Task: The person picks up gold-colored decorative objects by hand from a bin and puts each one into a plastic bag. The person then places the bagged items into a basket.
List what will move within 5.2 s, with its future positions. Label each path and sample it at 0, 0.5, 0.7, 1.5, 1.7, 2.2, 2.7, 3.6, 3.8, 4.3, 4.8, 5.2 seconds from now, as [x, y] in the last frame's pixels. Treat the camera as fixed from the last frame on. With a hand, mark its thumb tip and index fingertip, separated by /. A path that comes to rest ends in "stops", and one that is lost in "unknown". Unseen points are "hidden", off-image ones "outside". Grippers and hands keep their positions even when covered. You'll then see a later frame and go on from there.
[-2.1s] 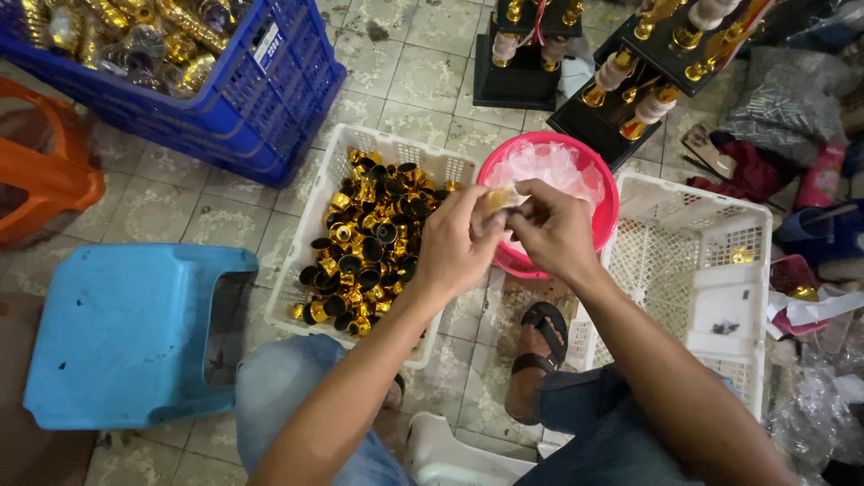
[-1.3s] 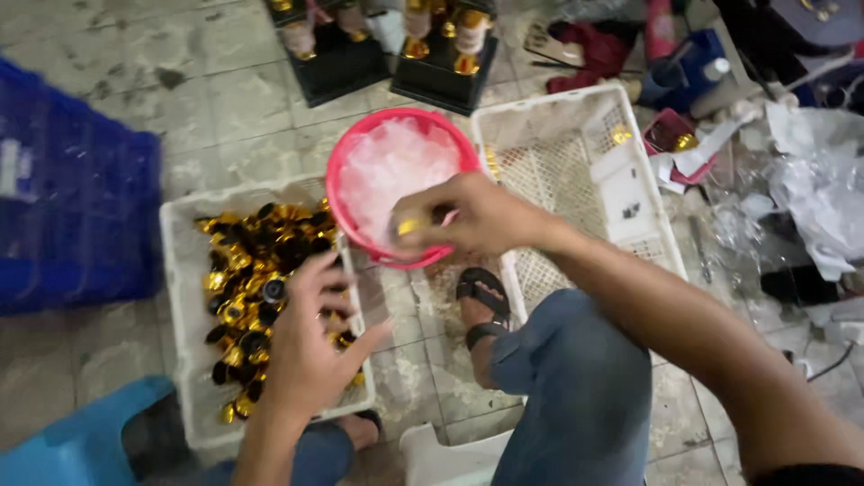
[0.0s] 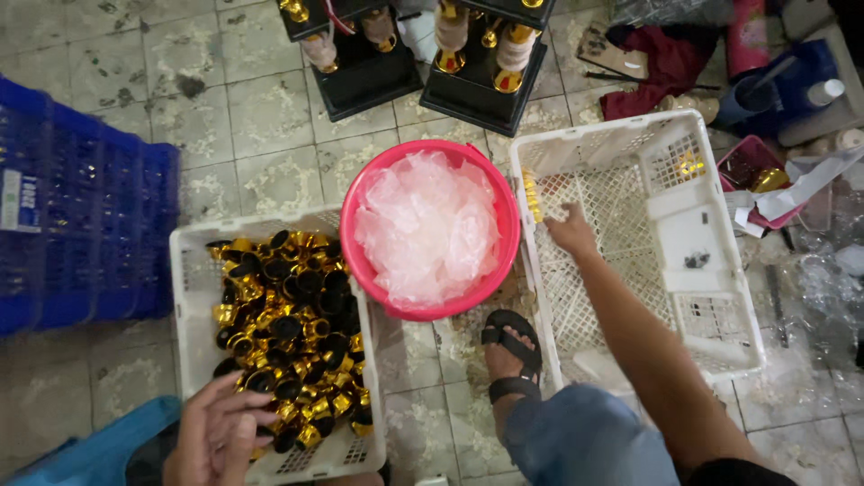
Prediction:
small clear plastic bag: hidden hidden [475, 234] [332, 361] [296, 340] [276, 380] [240, 377] [209, 369] [243, 346] [267, 315] stops
gold cup-shaped piece with black interior: hidden hidden hidden hidden hidden hidden hidden [308, 315] [277, 377] [315, 341] [294, 318] [272, 321]
left hand: [247, 415]/[234, 372] [292, 432]/[293, 399] [325, 420]/[320, 389] [336, 397]/[333, 343] [281, 360]/[273, 339] [246, 382]/[260, 378] [192, 403]/[186, 404] [155, 375]/[152, 347] [196, 348]/[200, 325] [280, 353]/[278, 349] [299, 368]/[297, 371] [270, 359]/[273, 369]
right hand: [548, 216]/[559, 206] [470, 240]/[472, 238] [470, 244]/[475, 226] [333, 338]/[340, 332] [310, 304]/[328, 300] [296, 352]/[319, 345] [281, 367]/[274, 338] [318, 339]/[324, 321] [294, 380]/[257, 303] [318, 332]/[319, 322] [315, 309]/[313, 304] [298, 322]/[297, 337]

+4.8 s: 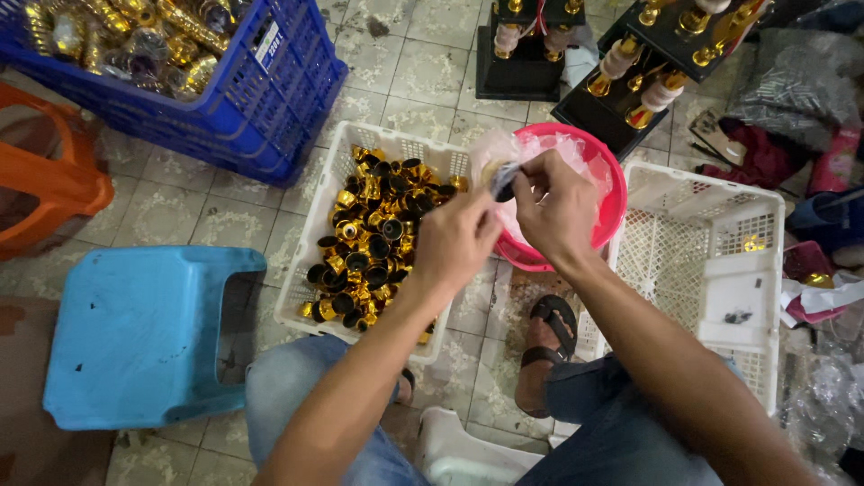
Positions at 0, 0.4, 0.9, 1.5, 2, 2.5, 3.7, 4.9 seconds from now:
small clear plastic bag: [495, 162] [500, 163] [511, 189] [510, 211] [495, 188] [491, 204] [491, 206] [666, 244]
gold cup-shaped piece with black interior: [501, 184] [498, 174] [505, 164] [489, 186] [458, 179] [477, 197] [488, 204] [663, 243]
left hand: [497, 214]/[494, 215] [487, 197]/[481, 206] [539, 251]/[525, 252] [499, 199]/[475, 165] [485, 192]/[468, 166] [495, 206]/[499, 177] [484, 214]/[492, 198] [457, 235]/[433, 205]
right hand: [518, 183]/[522, 178] [510, 184]/[503, 194] [514, 181]/[522, 181] [502, 189]/[513, 172] [521, 173]/[507, 163] [495, 210]/[504, 191] [493, 216]/[493, 183] [647, 244]/[666, 238]

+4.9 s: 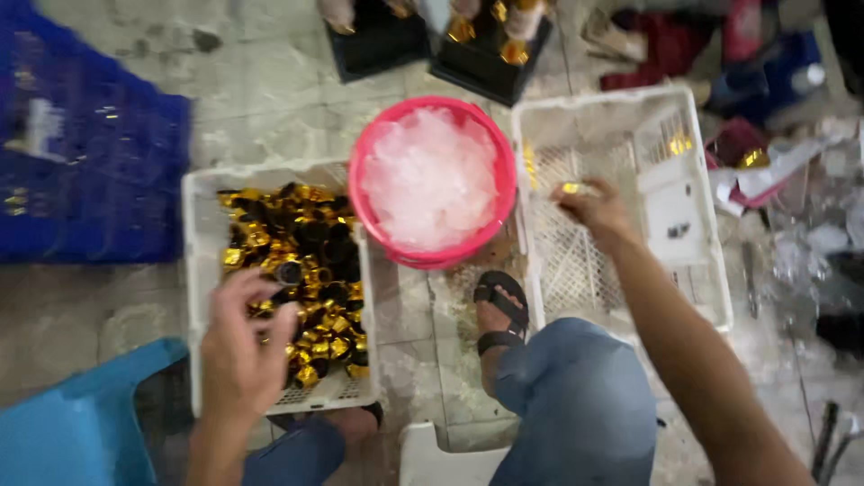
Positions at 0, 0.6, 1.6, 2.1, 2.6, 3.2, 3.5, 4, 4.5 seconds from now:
small clear plastic bag: [574, 189] [534, 193] [532, 191] hidden hidden hidden hidden hidden hidden
gold cup-shaped piece with black interior: [571, 189] [532, 193] [531, 191] hidden hidden hidden hidden hidden hidden
small clear plastic bag: hidden hidden hidden hidden [254, 247] [168, 316] [180, 282] [215, 271] [299, 204]
gold cup-shaped piece with black interior: hidden hidden hidden hidden hidden hidden hidden [297, 257] [337, 249]
left hand: [288, 309]/[261, 275] [252, 288]/[211, 276] [252, 286]/[224, 263] [287, 295]/[271, 267] [237, 279]/[222, 274] [141, 322]/[143, 307] [157, 301]/[162, 279] [180, 265]/[175, 261] [313, 244]/[320, 231]
right hand: [555, 195]/[575, 180] [531, 199]/[553, 187] [537, 187]/[559, 185] [411, 192]/[414, 173] [297, 244]/[291, 232] [234, 298]/[242, 291] [289, 310]/[296, 304] [307, 239]/[311, 208] [343, 236]/[337, 226]

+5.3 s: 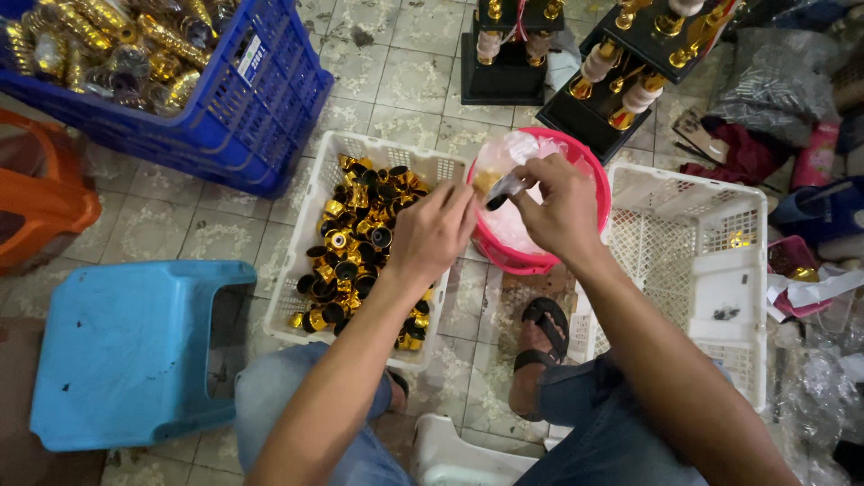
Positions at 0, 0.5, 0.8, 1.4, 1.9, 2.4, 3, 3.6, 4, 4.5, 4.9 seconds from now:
small clear plastic bag: [499, 165] [494, 170] [498, 190] [504, 216] [507, 216] [504, 205] [453, 205] [475, 193] [464, 194] [476, 207] [482, 204]
gold cup-shaped piece with black interior: [491, 189] [493, 187] [491, 176] [485, 198] [493, 202] [494, 194] [437, 183] [469, 195] [460, 194] [474, 207] [478, 204]
left hand: [480, 200]/[474, 201] [498, 215]/[493, 222] [515, 232]/[499, 239] [493, 213]/[480, 177] [500, 223]/[479, 174] [499, 232]/[473, 173] [465, 183]/[460, 176] [488, 220]/[480, 183] [456, 207]/[462, 189] [466, 218]/[470, 194] [477, 211]/[470, 206]
right hand: [512, 189]/[517, 183] [516, 193]/[514, 184] [511, 184]/[518, 180] [495, 192]/[492, 192] [497, 196]/[504, 185] [501, 189]/[511, 182] [473, 247]/[459, 223] [488, 198]/[495, 197] [464, 220]/[474, 204] [479, 218]/[476, 194] [480, 215]/[474, 191]

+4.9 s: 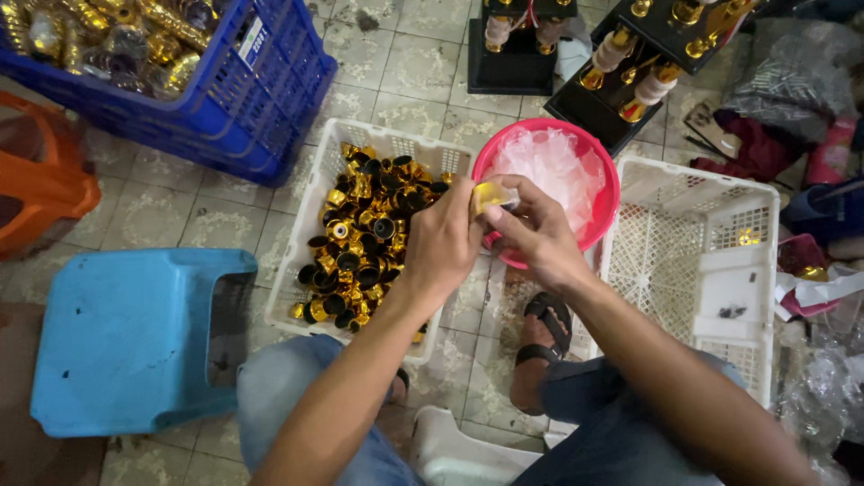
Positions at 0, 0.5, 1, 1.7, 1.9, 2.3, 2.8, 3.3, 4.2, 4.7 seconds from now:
small clear plastic bag: [494, 197] [755, 107] [601, 261] [599, 253] [601, 248] [606, 243] hidden hidden hidden hidden
gold cup-shaped piece with black interior: [490, 197] [750, 109] [602, 260] [598, 251] [600, 247] [606, 243] hidden hidden hidden hidden
small clear plastic bag: hidden hidden hidden hidden hidden hidden hidden [550, 165] [472, 213] [409, 202]
left hand: [489, 204]/[481, 199] [495, 218]/[474, 183] [418, 215]/[405, 193] [419, 210]/[397, 197] [414, 213]/[397, 202] [423, 219]/[414, 214] [420, 231]/[419, 220] [460, 231]/[447, 217] [476, 196]/[468, 212] [382, 201]/[370, 213]
right hand: [493, 209]/[487, 184] [720, 139]/[762, 122] [598, 262]/[598, 265] [604, 246]/[599, 254] [603, 247]/[600, 246] [607, 245]/[599, 248] [589, 198]/[586, 185] [552, 161]/[549, 159] [478, 211]/[478, 198] [443, 256]/[443, 247]

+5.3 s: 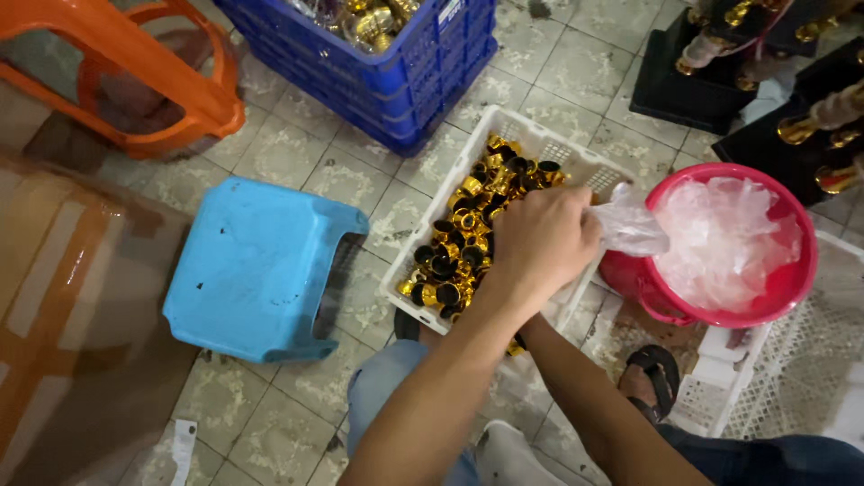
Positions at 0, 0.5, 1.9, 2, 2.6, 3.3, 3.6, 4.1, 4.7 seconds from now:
small clear plastic bag: [628, 224] [625, 205] [743, 237] [736, 248] [730, 277] [700, 273] [699, 261] [703, 268] [694, 240]
gold cup-shaped piece with black interior: hidden [669, 225] [748, 243] [746, 238] [703, 257] [667, 246] [675, 244] [689, 254] [698, 239]
left hand: [591, 220]/[583, 227] [597, 197]/[585, 204] [727, 279]/[714, 276] [730, 288]/[714, 287] [749, 273]/[726, 257] [699, 263]/[700, 237] [698, 265]/[694, 227] [702, 283]/[718, 238] [689, 250]/[707, 216]
right hand: [493, 287]/[490, 274] [677, 231]/[680, 217] [745, 251]/[755, 251] [741, 247]/[748, 253] [711, 263]/[731, 245] [718, 268]/[731, 258] [689, 281]/[710, 247] [712, 274]/[713, 258] [692, 276]/[698, 261]

